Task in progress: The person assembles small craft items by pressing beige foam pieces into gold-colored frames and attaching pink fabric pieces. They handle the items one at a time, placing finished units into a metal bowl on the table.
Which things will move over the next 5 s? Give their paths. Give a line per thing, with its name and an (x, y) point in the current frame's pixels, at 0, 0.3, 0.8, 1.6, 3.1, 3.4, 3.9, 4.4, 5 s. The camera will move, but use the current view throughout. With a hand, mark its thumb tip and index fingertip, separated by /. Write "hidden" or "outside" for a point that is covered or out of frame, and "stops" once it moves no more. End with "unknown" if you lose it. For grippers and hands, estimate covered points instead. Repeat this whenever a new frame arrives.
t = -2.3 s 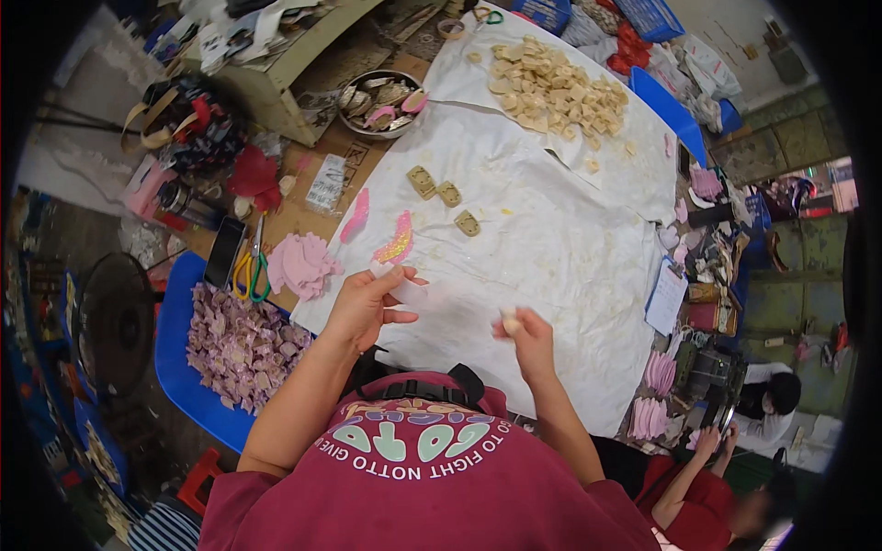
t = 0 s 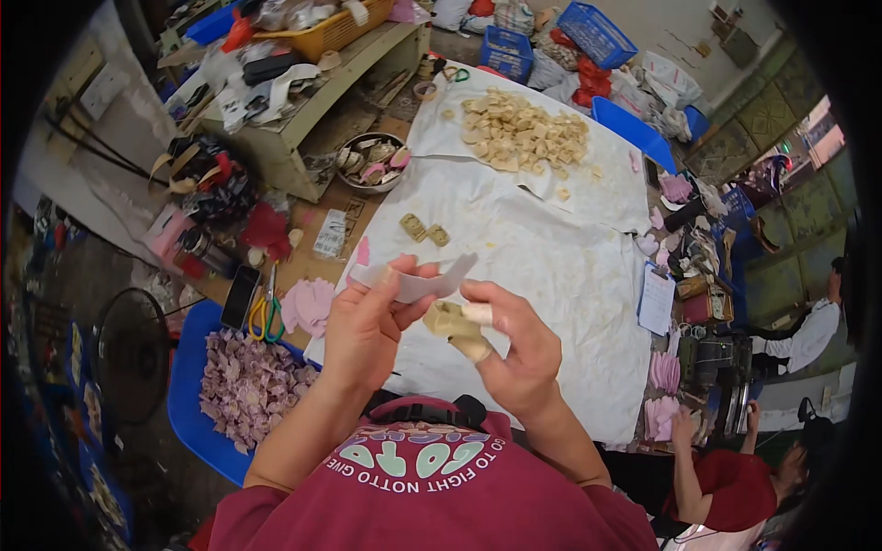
beige plastic heel block: (452, 321) (442, 337) (447, 327) (424, 328) (424, 327) (438, 300) (427, 283) (423, 286) (516, 290)
pink fabric strip: (413, 284) (409, 312) (415, 308) (408, 318) (442, 304) (433, 282) (426, 291) (425, 269) (542, 271)
left hand: (388, 269)/(411, 259) (380, 297)/(412, 282) (394, 298)/(425, 282) (394, 325)/(411, 316) (404, 346)/(404, 338) (413, 327)/(417, 315) (409, 292)/(408, 288) (425, 301)/(421, 283) (547, 259)/(537, 225)
right hand: (463, 331)/(472, 300) (454, 351)/(461, 333) (456, 345)/(466, 329) (450, 346)/(447, 337) (473, 311)/(454, 284) (469, 306)/(450, 277) (449, 300)/(438, 279) (447, 291)/(453, 288) (558, 290)/(558, 258)

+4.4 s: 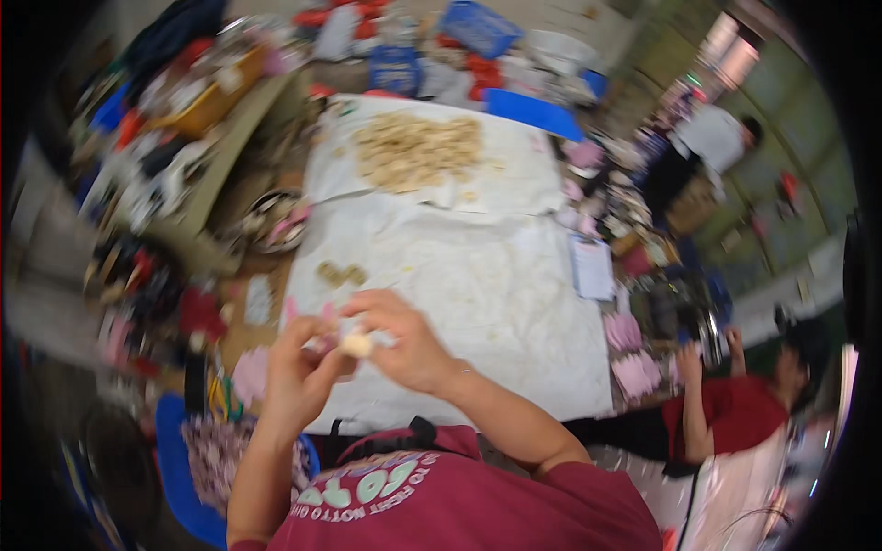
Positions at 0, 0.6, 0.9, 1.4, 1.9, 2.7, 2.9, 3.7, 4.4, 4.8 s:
beige plastic heel block: (340, 336) (443, 313) (454, 315) (444, 316) (448, 302) (441, 317) (441, 312) (432, 277) (408, 310) (329, 261)
pink fabric strip: (332, 322) (436, 292) (451, 288) (452, 304) (444, 295) (437, 328) (437, 325) (437, 262) hidden hidden
left hand: (342, 351)/(333, 336) (442, 281)/(430, 247) (456, 277)/(442, 243) (452, 284)/(446, 260) (464, 326)/(448, 249) (432, 331)/(454, 296) (441, 323)/(454, 290) (447, 291)/(430, 272) (402, 268)/(419, 265) (313, 264)/(321, 280)
right hand: (357, 338)/(362, 333) (464, 305)/(456, 274) (469, 296)/(464, 269) (448, 314)/(446, 282) (461, 308)/(455, 267) (463, 313)/(458, 309) (465, 307)/(458, 296) (458, 280)/(447, 247) (413, 291)/(399, 316) (386, 331)/(381, 344)

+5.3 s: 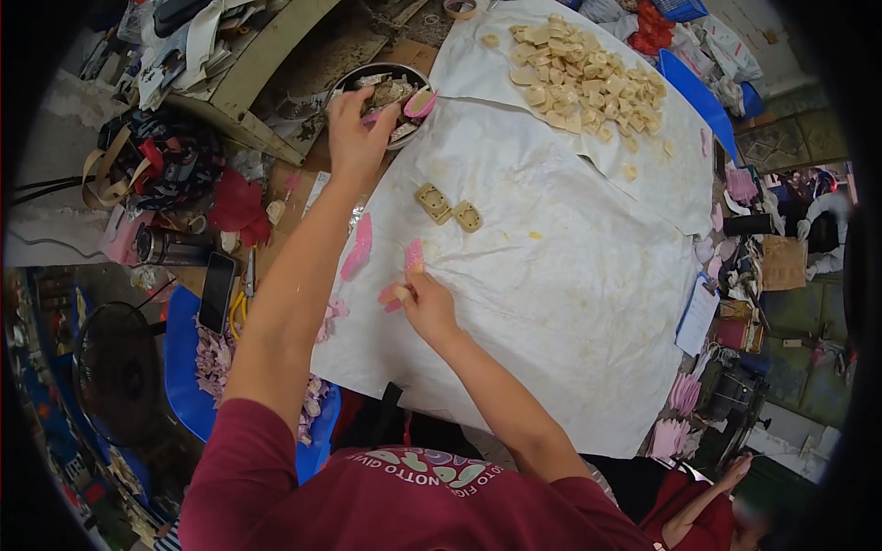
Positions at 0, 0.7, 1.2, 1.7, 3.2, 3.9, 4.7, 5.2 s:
pink fabric strip: (358, 247) (380, 268) (379, 286) (383, 279) (588, 322) (623, 501) (634, 498) (657, 473)
pink strip with yellow glue: (408, 275) (396, 295) (398, 298) hidden (459, 361) stops
beige plastic heel block: hidden hidden hidden hidden (610, 392) (609, 520) (624, 509) (648, 475)
left hand: (395, 112)/(372, 95) (379, 260)/(380, 259) (368, 276)/(385, 275) (370, 269)/(383, 263) (589, 308)/(601, 297) (606, 493)/(656, 418) (618, 505)/(661, 414) (619, 478)/(650, 430)
right hand: (401, 290)/(404, 284) (393, 249)/(385, 247) (384, 274)/(386, 270) (395, 266)/(393, 251) (603, 406)/(632, 377) (608, 510)/(647, 532) (616, 504)/(657, 520) (638, 492)/(664, 505)

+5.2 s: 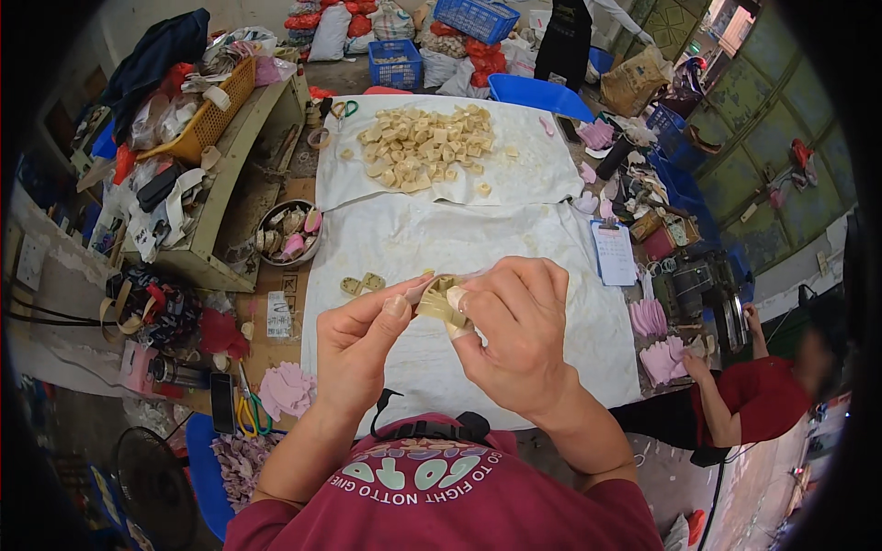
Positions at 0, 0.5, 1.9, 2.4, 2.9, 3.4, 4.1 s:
pink fabric strip: (425, 287) (442, 286) (448, 291) (448, 278) (442, 287) (427, 292) (418, 266)
beige plastic heel block: (441, 300) (443, 307) (426, 325) (438, 298) (430, 287) (430, 305) (417, 292)
left hand: (407, 302)/(422, 278) (420, 302)/(432, 296) (414, 345)/(410, 336) (426, 325)/(429, 312) (422, 299)/(428, 290) (433, 300)/(418, 293) (383, 273)/(410, 236)
right hand: (467, 324)/(470, 311) (468, 322)/(470, 310) (476, 322)/(478, 251) (473, 309)/(457, 284) (474, 306)/(453, 281) (451, 301)/(450, 290) (447, 298)/(461, 239)

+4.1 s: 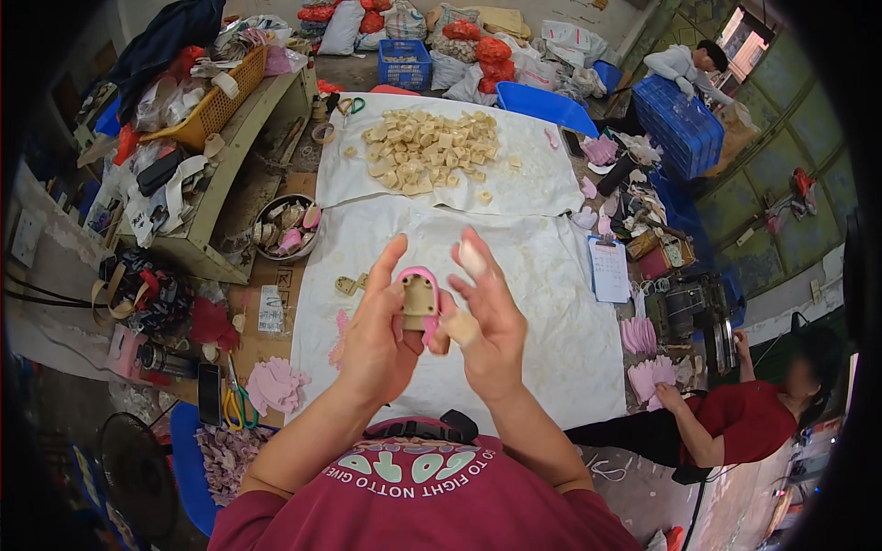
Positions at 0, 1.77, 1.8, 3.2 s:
pink fabric strip: (420, 274) (436, 304) (436, 304) hidden
beige plastic heel block: (418, 300) (438, 321) (436, 321) hidden
left hand: (386, 279)/(414, 243) (432, 338)/(434, 294) (434, 338)/(432, 294) (318, 247)/(332, 263)
right hand: (448, 308)/(465, 250) (462, 307)/(450, 287) (460, 305)/(449, 284) (389, 335)/(379, 331)

